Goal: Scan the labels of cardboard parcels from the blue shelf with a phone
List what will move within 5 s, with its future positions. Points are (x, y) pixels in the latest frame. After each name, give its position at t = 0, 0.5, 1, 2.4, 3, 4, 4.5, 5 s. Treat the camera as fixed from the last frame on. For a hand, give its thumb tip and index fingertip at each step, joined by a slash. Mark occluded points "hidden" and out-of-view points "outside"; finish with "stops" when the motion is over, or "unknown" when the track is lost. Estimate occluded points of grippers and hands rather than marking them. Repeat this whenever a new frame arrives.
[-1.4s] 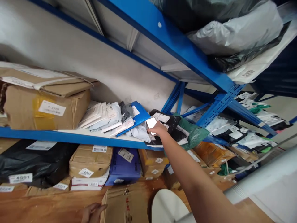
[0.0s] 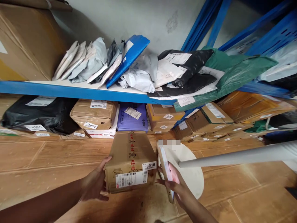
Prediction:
smartphone: (166, 172) (172, 178) (178, 182) (151, 180) stops
cardboard box with red-printed tape, labeled 3010: (132, 161) (128, 181) (129, 180) (124, 179) stops
left hand: (107, 156)/(122, 179) (120, 148)/(116, 148) (118, 193)/(120, 180) (124, 201)/(128, 185) (124, 202)/(128, 185) (122, 194)/(127, 181) (124, 196)/(127, 182) (125, 202)/(127, 182)

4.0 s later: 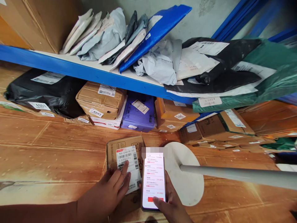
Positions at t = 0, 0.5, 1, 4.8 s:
smartphone: (154, 181) (154, 181) (154, 181) (133, 178)
cardboard box with red-printed tape, labeled 3010: (125, 172) (125, 172) (124, 170) (107, 169)
left hand: (123, 189)/(129, 176) (125, 193)/(129, 178) (125, 197)/(129, 177) (109, 150)/(109, 149)
right hand: (156, 196)/(156, 168) (154, 196)/(156, 168) (154, 196)/(155, 168) (147, 179)/(141, 173)

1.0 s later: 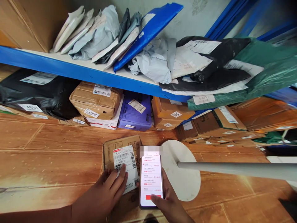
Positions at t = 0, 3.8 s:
smartphone: (151, 179) (131, 178)
cardboard box with red-printed tape, labeled 3010: (122, 170) (104, 170)
left hand: (123, 197)/(126, 177) (106, 151)/(106, 150)
right hand: (151, 194)/(152, 166) (144, 178)/(139, 172)

